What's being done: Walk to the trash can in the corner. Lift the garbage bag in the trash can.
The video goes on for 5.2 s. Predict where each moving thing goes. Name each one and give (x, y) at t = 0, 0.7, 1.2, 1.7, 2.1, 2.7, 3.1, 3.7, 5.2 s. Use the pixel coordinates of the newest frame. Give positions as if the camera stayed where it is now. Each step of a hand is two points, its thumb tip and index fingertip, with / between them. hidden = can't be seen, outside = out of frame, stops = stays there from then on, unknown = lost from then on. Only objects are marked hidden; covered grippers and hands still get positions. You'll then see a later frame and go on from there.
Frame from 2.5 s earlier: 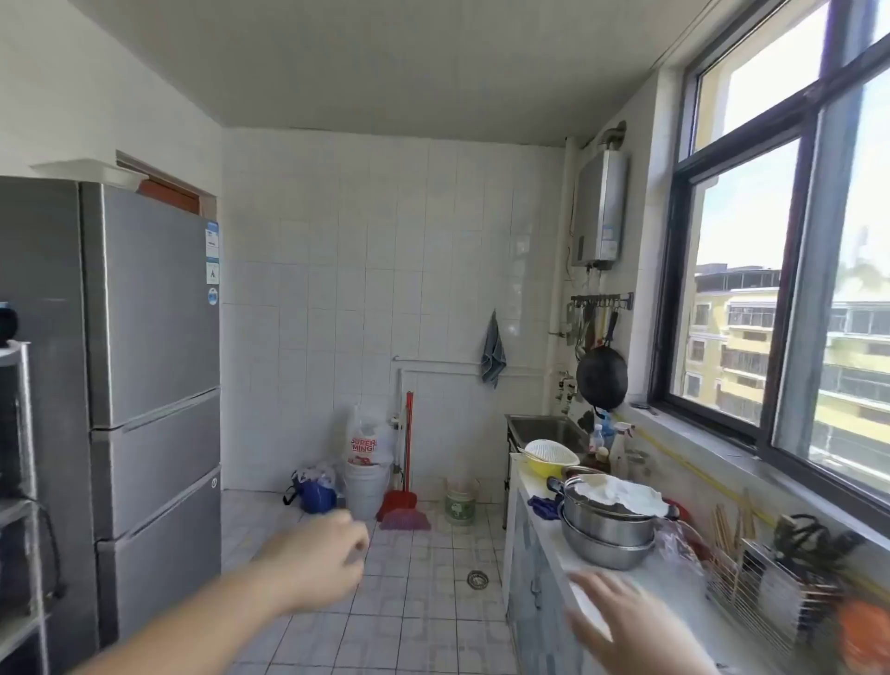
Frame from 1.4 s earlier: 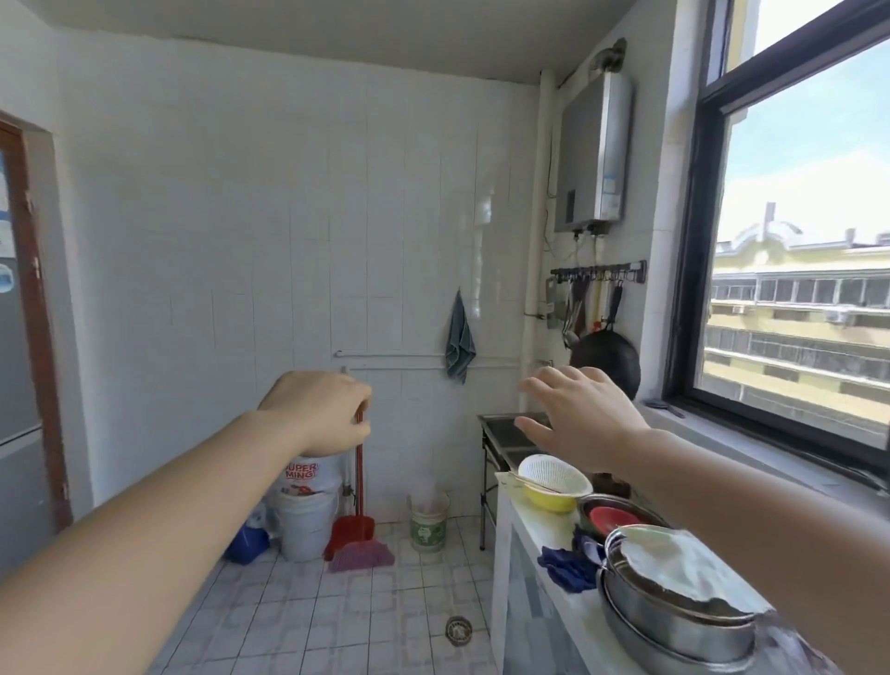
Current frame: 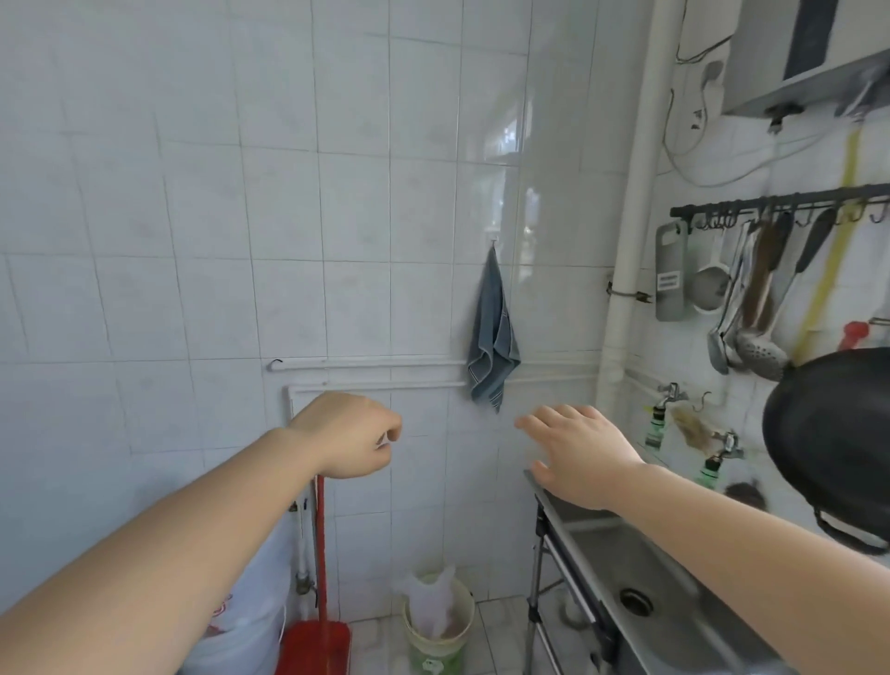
left hand: (388, 436)/(397, 431) (416, 432)/(417, 432) (401, 482)/(398, 487) (391, 556)/(387, 565) (410, 599)/(396, 590) (423, 573)/(427, 576) (419, 567)/(422, 568) (394, 563)/(399, 561) (417, 562)/(423, 562)
right hand: (530, 455)/(517, 416) (481, 439)/(475, 423) (457, 483)/(459, 474) (451, 537)/(456, 537) (450, 584)/(450, 566) (437, 583)/(437, 558) (460, 561)/(454, 558) (476, 550)/(470, 543) (436, 557)/(440, 565)

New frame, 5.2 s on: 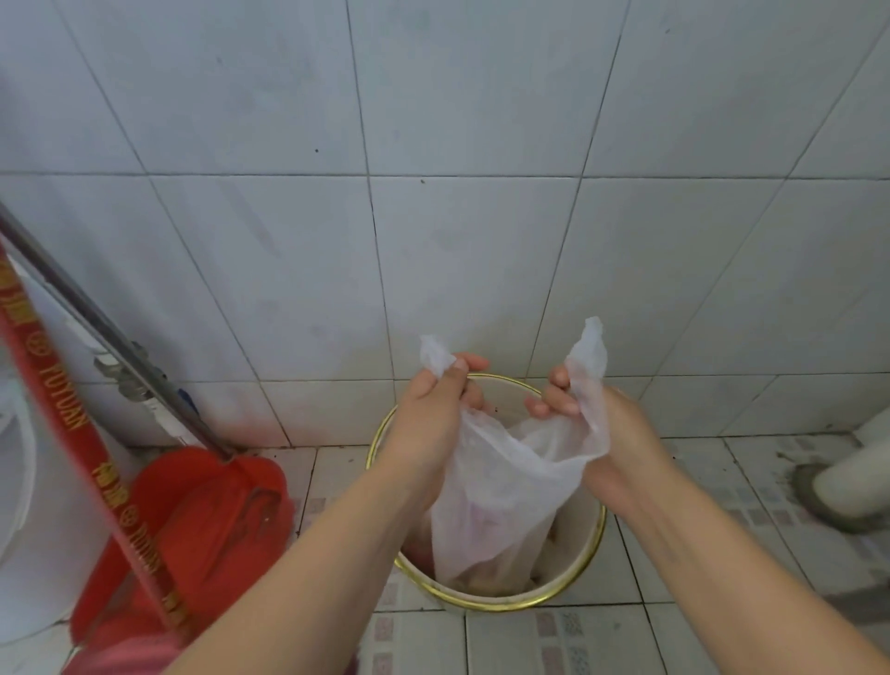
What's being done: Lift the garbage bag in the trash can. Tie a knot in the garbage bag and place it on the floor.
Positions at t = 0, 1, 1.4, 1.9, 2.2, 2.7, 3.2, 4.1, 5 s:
translucent white garbage bag: (498, 498) (488, 509) (475, 513) (479, 507) (483, 506) (489, 504) (479, 499) (477, 486) hidden
left hand: (464, 362)/(488, 365) (519, 385)/(538, 380) (508, 396)/(491, 420) (507, 400)/(480, 346) (471, 397)/(485, 374) (497, 408)/(520, 398) (474, 384)/(478, 380) (481, 364)/(474, 360) unknown
right hand: (551, 352)/(559, 383) (489, 417)/(501, 344) (478, 433)/(466, 368) (499, 400)/(480, 376) (495, 407)/(501, 362) (495, 400)/(492, 371) (508, 384)/(504, 381) (521, 324)/(524, 343) unknown

